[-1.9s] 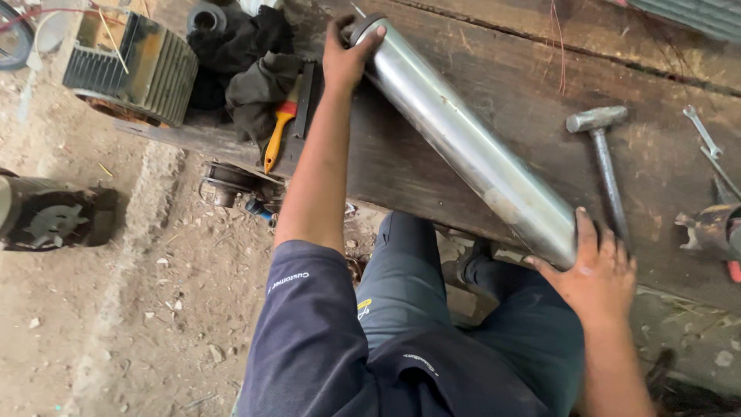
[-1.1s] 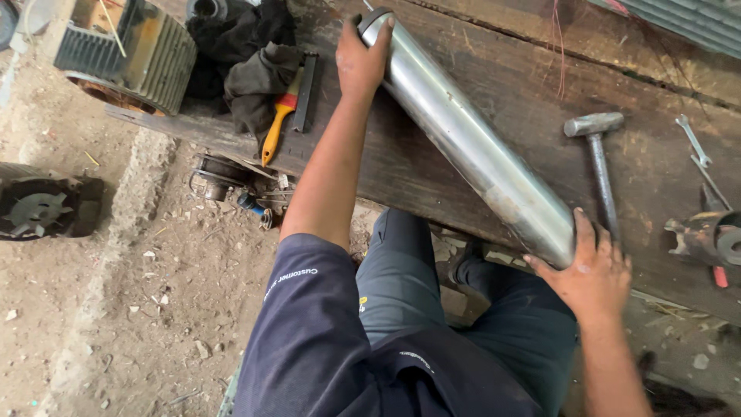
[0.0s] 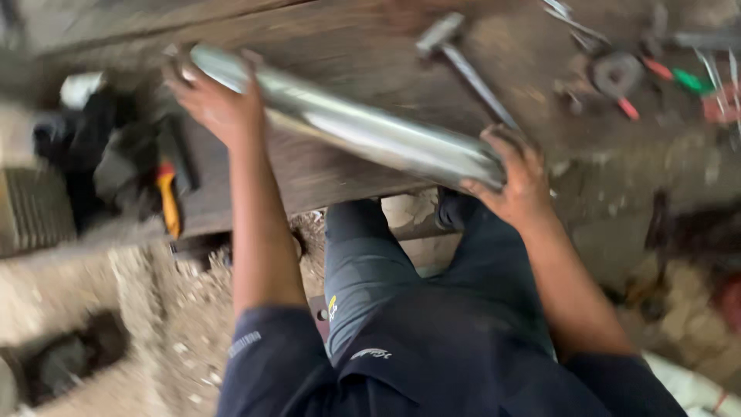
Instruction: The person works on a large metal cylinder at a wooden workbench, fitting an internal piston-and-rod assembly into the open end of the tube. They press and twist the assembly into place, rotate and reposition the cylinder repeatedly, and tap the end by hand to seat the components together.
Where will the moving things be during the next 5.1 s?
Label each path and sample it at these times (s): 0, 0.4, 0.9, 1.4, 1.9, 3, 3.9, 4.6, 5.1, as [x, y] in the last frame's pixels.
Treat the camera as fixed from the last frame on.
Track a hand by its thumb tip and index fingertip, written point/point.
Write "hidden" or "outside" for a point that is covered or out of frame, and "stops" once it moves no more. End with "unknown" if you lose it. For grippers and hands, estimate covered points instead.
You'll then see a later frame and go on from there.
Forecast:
long shiny metal cylinder: [353, 122] [376, 137] [393, 129] [344, 125] [336, 110] [342, 128] [378, 120] [331, 106] [330, 107]
dark piston-and-rod assembly: [377, 138] [499, 192] [394, 146] [288, 100] [181, 54] [537, 184] [500, 159] [174, 55] [179, 53]
left hand: [262, 85]/[213, 66] [458, 213]/[473, 150] [439, 207]/[455, 146] [228, 94]/[161, 94] [209, 45]/[179, 63] [463, 218]/[485, 139] [451, 189]/[457, 119] [201, 54]/[167, 68] [197, 51]/[179, 65]
right hand: [473, 184]/[499, 135] [649, 245]/[660, 196] [483, 201]/[479, 131] [452, 200]/[471, 141] [445, 184]/[458, 116] [551, 181]/[552, 155] [497, 173]/[497, 110] [441, 164]/[453, 114] [437, 164]/[452, 113]

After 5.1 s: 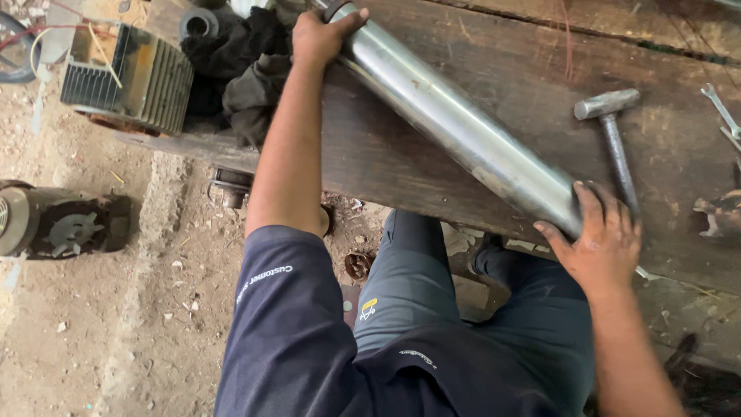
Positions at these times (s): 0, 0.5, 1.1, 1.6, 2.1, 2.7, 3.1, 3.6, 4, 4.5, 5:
long shiny metal cylinder: [460, 125] [467, 135] [486, 177] [480, 164] [438, 137] [467, 149] [500, 151] [503, 152] [503, 150] [496, 155] [504, 179]
dark piston-and-rod assembly: [336, 9] [657, 275] [374, 17] [374, 17] [374, 17] [374, 17] [401, 29] [401, 23] [402, 22] [401, 24] [609, 317]
left hand: [364, 17]/[334, 20] [494, 184]/[504, 107] [501, 280]/[546, 234] [497, 274]/[537, 226] [351, 68]/[314, 60] [418, 58]/[347, 60] [406, 44]/[350, 16] [426, 30]/[382, 26] [425, 24]/[382, 27] [415, 24]/[380, 28] [533, 280]/[579, 224]
right hand: [536, 225]/[580, 187] [619, 263]/[651, 253] [619, 353]/[646, 309] [520, 306]/[562, 237] [501, 268]/[548, 205] [534, 276]/[575, 205] [565, 284]/[606, 215] [566, 287]/[609, 219] [564, 285]/[608, 217] [557, 285]/[600, 215] [708, 387]/[710, 344]

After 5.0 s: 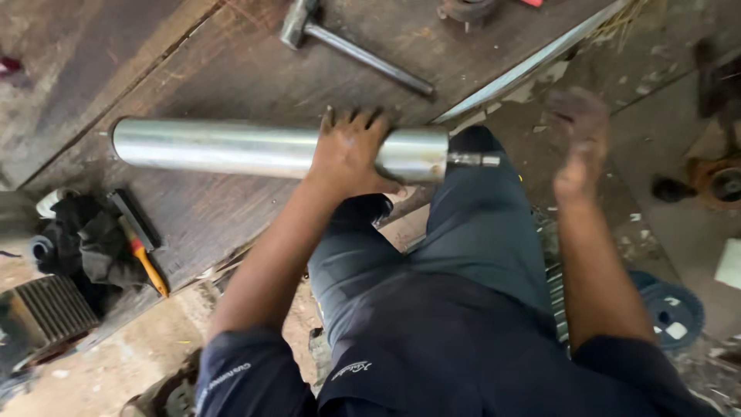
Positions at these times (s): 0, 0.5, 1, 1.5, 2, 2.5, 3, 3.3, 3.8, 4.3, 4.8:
long shiny metal cylinder: [280, 151] [298, 139] [274, 150] [277, 126] [278, 125] [278, 132] [276, 148] [300, 129] [272, 149] [254, 139] [253, 132]
dark piston-and-rod assembly: [470, 159] [340, 148] [226, 139] [124, 131] [130, 125] [126, 131] [442, 152] [358, 150] [228, 146] [108, 142] [111, 138]
left hand: [390, 189]/[377, 116] [382, 203]/[376, 136] [240, 141]/[172, 134] [150, 118]/[134, 138] [150, 112]/[145, 137] [145, 120]/[130, 128] [382, 188]/[375, 122] [371, 197]/[371, 128] [240, 155]/[172, 140] [143, 126]/[121, 142] [133, 118]/[127, 135]
right hand: [584, 142]/[577, 94] [430, 188]/[416, 110] [402, 182]/[396, 114] [401, 164]/[397, 88] [402, 161]/[398, 85] [387, 168]/[387, 93] [621, 153]/[637, 78] [426, 190]/[410, 109] [400, 183]/[407, 105] [368, 169]/[348, 100] [368, 168]/[349, 97]

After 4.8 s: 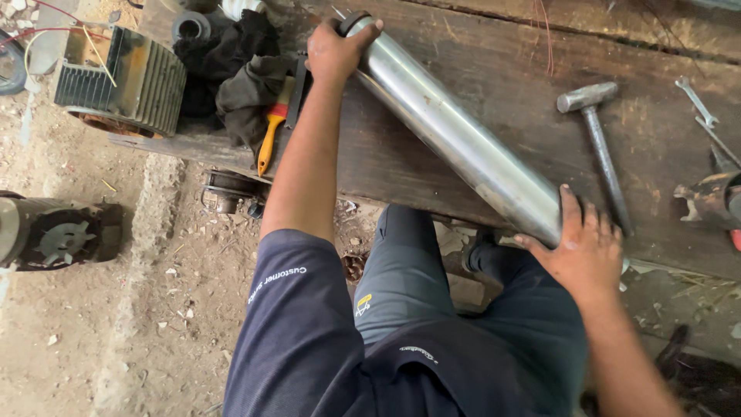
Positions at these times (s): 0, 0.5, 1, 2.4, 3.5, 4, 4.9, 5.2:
long shiny metal cylinder: [461, 134] [461, 144] [500, 172] [494, 154] [465, 124] [477, 138] [480, 151] [481, 148]
dark piston-and-rod assembly: [352, 23] [347, 29] [330, 13] [330, 13] [330, 13] [331, 8] [330, 12] [332, 14]
left hand: [380, 27]/[345, 27] [367, 41]/[326, 26] [506, 266]/[552, 214] [545, 247]/[553, 182] [380, 56]/[332, 41] [359, 25]/[298, 8] outside [331, 1]/outside
right hand: [519, 242]/[567, 188] [530, 254]/[575, 211] [675, 370]/[692, 329] outside [532, 241]/[581, 177] [560, 260]/[625, 243] [578, 275]/[587, 270] [582, 279]/[593, 274]

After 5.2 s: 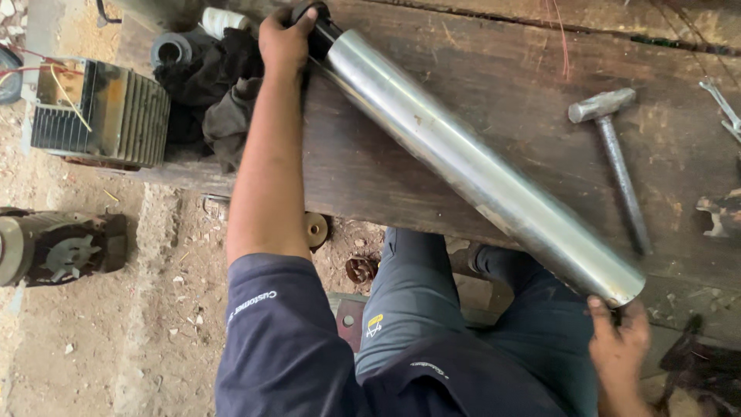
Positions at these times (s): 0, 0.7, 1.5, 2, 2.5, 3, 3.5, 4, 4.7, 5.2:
long shiny metal cylinder: [484, 166] [488, 163] [461, 138] [465, 140] [460, 136] [478, 159] [497, 188] [517, 219] [521, 211] [521, 214]
dark piston-and-rod assembly: [317, 27] [319, 22] [335, 29] [326, 29] [318, 23] [310, 17] [333, 35] [342, 86] [332, 105] [330, 117]
left hand: [315, 11]/[298, 8] [311, 0]/[289, 5] outside/[307, 7] outside/[337, 5] unknown
right hand: [595, 301]/[606, 294] [573, 284]/[662, 274] [537, 249]/[595, 216] [537, 248]/[595, 217] [534, 248]/[593, 195] [587, 284]/[603, 279] [597, 302]/[593, 296] [660, 305]/[652, 304] [680, 273]/[673, 272] [691, 266]/[684, 267]

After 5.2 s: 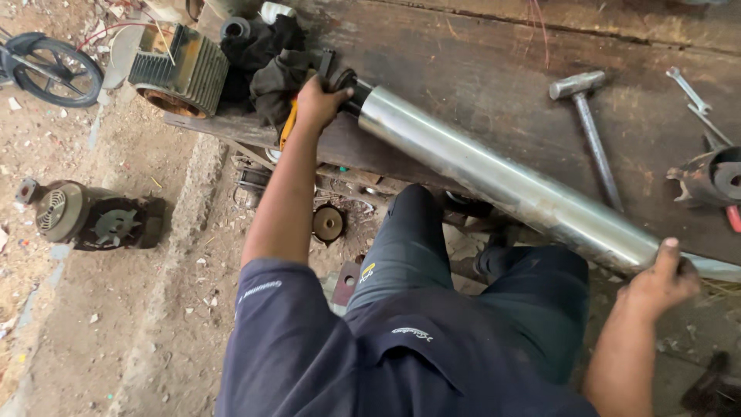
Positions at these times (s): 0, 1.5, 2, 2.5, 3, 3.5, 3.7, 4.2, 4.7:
long shiny metal cylinder: [509, 185] [455, 208] [382, 207] [404, 141] [433, 127] [451, 138] [460, 144] [486, 179] [503, 180]
dark piston-and-rod assembly: [348, 89] [277, 216] [234, 324] [324, 304] [399, 268] [449, 266] [463, 275] [516, 297] [555, 296]
left hand: [352, 91]/[331, 90] [277, 214]/[269, 219] [222, 317]/[222, 329] [291, 303]/[323, 310] [377, 277]/[416, 277] [413, 279]/[431, 291] [430, 201]/[431, 202] [498, 206]/[497, 217] [524, 202]/[518, 213]
right hand: [670, 242]/[666, 247] [625, 180]/[628, 194] [481, 103]/[499, 113] [442, 35]/[474, 11] [409, 300]/[430, 238] [450, 293]/[476, 239] [468, 298]/[491, 250] [526, 317]/[544, 294] [527, 309]/[590, 304]

